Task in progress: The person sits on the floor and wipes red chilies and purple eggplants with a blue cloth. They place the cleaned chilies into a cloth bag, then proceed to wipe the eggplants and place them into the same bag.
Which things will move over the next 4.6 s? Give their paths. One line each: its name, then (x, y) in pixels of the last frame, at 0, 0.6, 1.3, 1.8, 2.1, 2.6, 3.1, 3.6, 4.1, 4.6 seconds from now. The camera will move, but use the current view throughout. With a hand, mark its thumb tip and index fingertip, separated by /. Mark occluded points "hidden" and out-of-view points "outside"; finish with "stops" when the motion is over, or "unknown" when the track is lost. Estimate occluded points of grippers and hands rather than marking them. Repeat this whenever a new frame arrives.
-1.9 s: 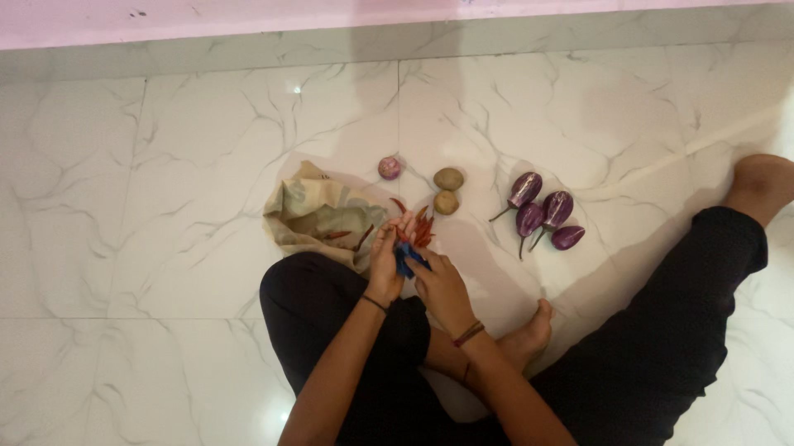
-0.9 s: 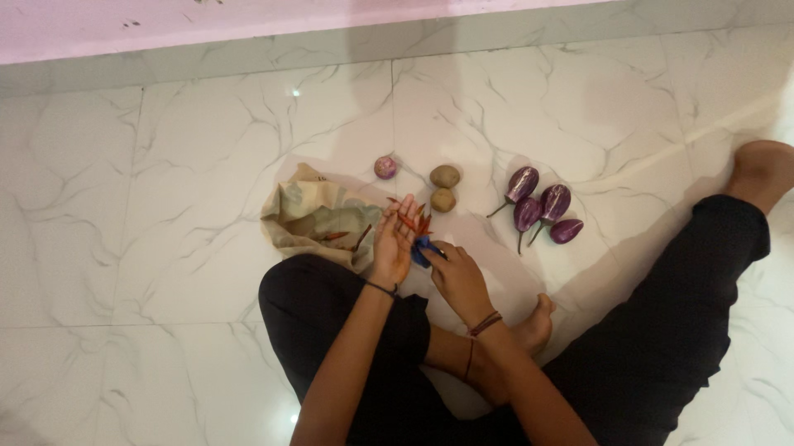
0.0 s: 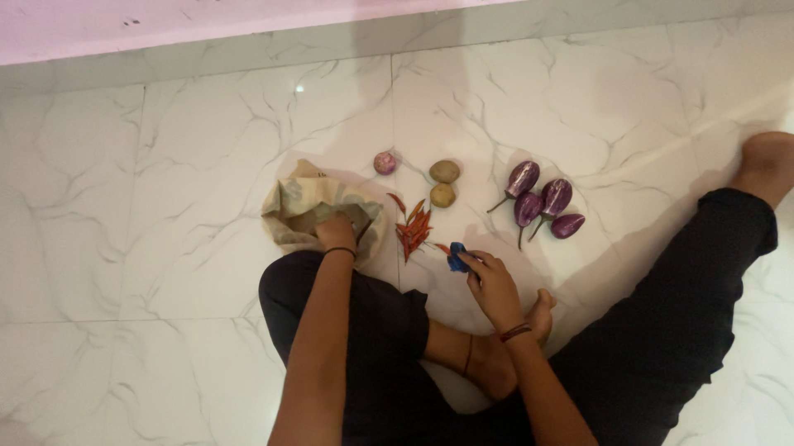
blue cloth: (458, 256) (456, 256) (450, 245) (485, 244) (483, 247) (454, 219) (431, 241) (419, 217) (442, 203) (426, 240)
orange-red chili: hidden hidden (401, 229) (411, 224) (416, 222) (426, 217) (414, 214) (419, 218) (424, 222) (412, 219)
left hand: (344, 223)/(340, 223) (345, 225)/(342, 220) (396, 233)/(397, 218) (438, 233)/(446, 223) (450, 250)/(448, 236) (413, 212)/(426, 203) (402, 209)/(409, 198) (409, 221)/(413, 209) (416, 214)/(426, 203) (403, 211)/(415, 201)
right hand: (470, 275)/(461, 255) (469, 273)/(459, 254) (462, 262)/(453, 241) (492, 260)/(488, 240) (493, 264)/(487, 243) (466, 237)/(458, 213) (446, 256)/(429, 236) (432, 242)/(417, 212) (458, 227)/(450, 201) (442, 260)/(427, 238)

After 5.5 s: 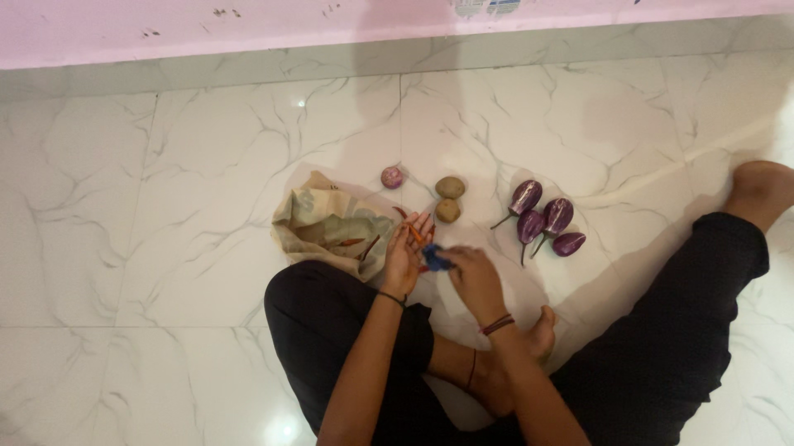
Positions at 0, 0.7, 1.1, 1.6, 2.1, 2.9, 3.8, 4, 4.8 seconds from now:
blue cloth: (434, 256) (430, 265) (416, 233) (437, 238) (426, 244) (429, 249) (482, 269) (480, 272) (457, 245)
slender red chili: (351, 242) (351, 242) (351, 242) (351, 242) (351, 242) (351, 242) hidden hidden (412, 230)
left hand: (404, 225)/(416, 214) (404, 228)/(417, 217) (401, 229)/(416, 215) (408, 228)/(419, 217) (411, 227)/(423, 216) (408, 228)/(421, 217) (352, 234)/(346, 239) (359, 232)/(357, 236) (399, 231)/(408, 227)
right hand: (453, 269)/(439, 252) (444, 281)/(432, 262) (425, 259)/(414, 233) (451, 261)/(440, 236) (441, 268)/(432, 245) (443, 271)/(432, 249) (493, 291)/(486, 269) (492, 294)/(484, 271) (462, 270)/(460, 243)

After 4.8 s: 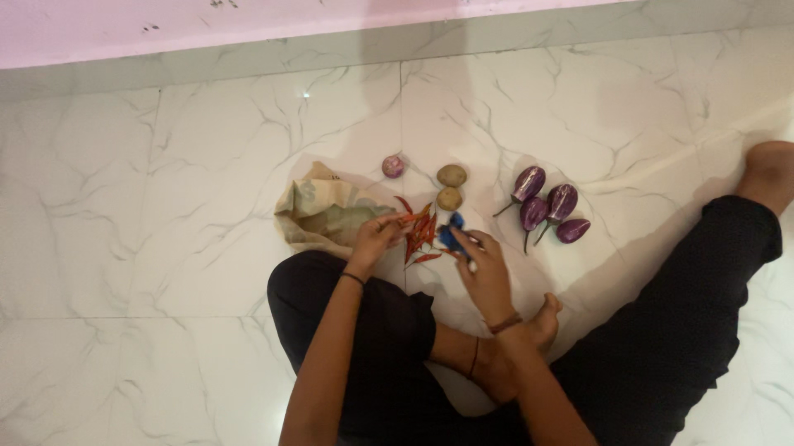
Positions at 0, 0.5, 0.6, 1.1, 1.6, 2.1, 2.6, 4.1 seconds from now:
blue cloth: (452, 233) (440, 223) (461, 213) (424, 227) (424, 221) (457, 219) (423, 229) (441, 215)
slender red chili: (408, 219) (418, 231) (424, 231) (425, 230) (426, 230) (427, 230) hidden (422, 226)
left hand: (398, 221)/(407, 216) (418, 238)/(426, 227) (421, 237)/(428, 224) (422, 240)/(429, 233) (416, 234)/(424, 226) (418, 234)/(426, 224) (414, 232)/(424, 230) (414, 232)/(420, 222)
right hand: (458, 258)/(454, 231) (455, 246)/(445, 220) (472, 237)/(464, 209) (440, 249)/(427, 222) (435, 247)/(427, 219) (463, 233)/(461, 212) (431, 244)/(425, 222) (448, 226)/(447, 212)

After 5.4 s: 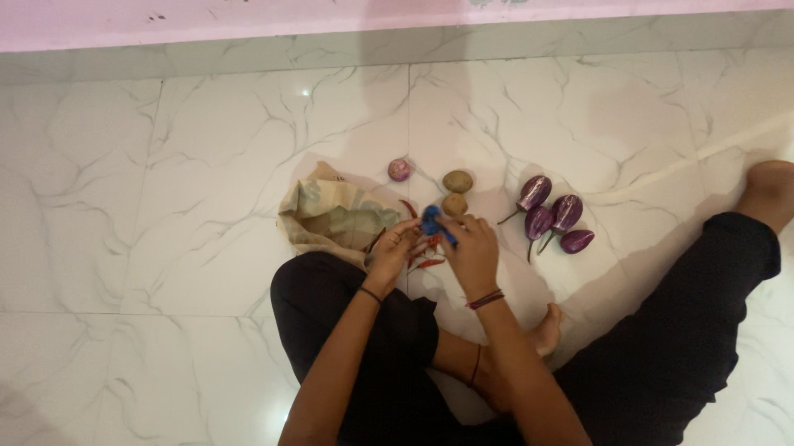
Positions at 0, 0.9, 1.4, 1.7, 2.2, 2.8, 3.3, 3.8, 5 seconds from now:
blue cloth: (433, 222) (453, 212) (432, 225) (459, 210) (458, 210) (451, 213) (445, 220) (420, 228) (425, 232)
right hand: (441, 235)/(439, 219) (458, 231)/(455, 209) (441, 243)/(436, 221) (458, 227)/(465, 200) (458, 225)/(459, 206) (454, 231)/(452, 213) (451, 237)/(447, 218) (434, 245)/(425, 223) (434, 247)/(431, 227)

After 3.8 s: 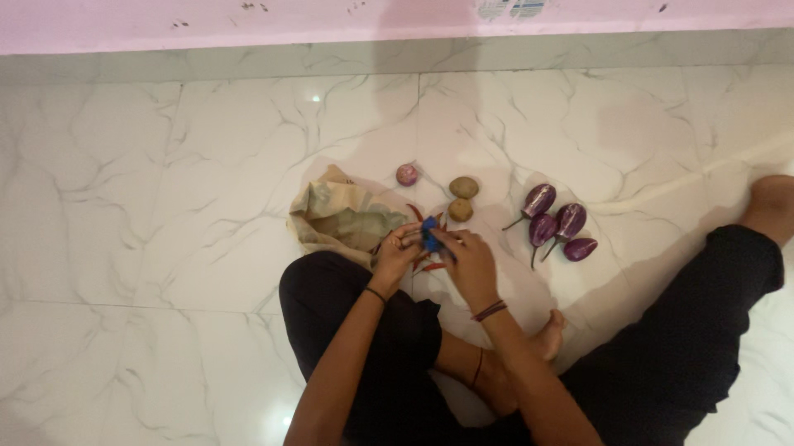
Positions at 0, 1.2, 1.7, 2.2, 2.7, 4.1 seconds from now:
blue cloth: (431, 234) (435, 239) (429, 246) (434, 242) (472, 226) (508, 280)
slender red chili: hidden hidden hidden hidden (431, 242) (439, 278)
left hand: (422, 245)/(424, 225) (421, 245)/(422, 226) (425, 246)/(427, 228) (423, 245)/(424, 226) (423, 247)/(423, 229) (363, 251)/(358, 245)
right hand: (443, 251)/(435, 229) (443, 253)/(441, 233) (438, 260)/(433, 240) (443, 258)/(443, 236) (473, 241)/(475, 225) (508, 290)/(513, 276)

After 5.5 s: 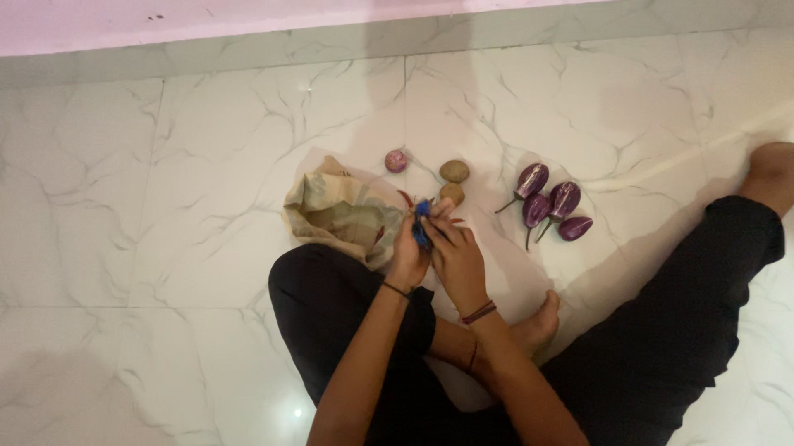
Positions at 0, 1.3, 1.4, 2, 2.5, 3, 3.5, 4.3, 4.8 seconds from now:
blue cloth: (422, 225) (453, 248) (463, 235) (446, 236) (444, 224) (456, 233) (448, 231) stops
left hand: (412, 210)/(431, 205) (428, 196)/(439, 198) (429, 195)/(442, 195) (429, 185)/(446, 172) (430, 200)/(446, 183) (421, 205)/(433, 187) (425, 208)/(439, 191) (421, 200)/(435, 183) (415, 205)/(436, 192)
right hand: (436, 249)/(422, 219) (459, 262)/(450, 229) (467, 248)/(464, 213) (451, 261)/(445, 230) (442, 248)/(439, 226) (458, 240)/(460, 221) (454, 244)/(453, 228) (439, 234)/(442, 220) (462, 229)/(463, 210)

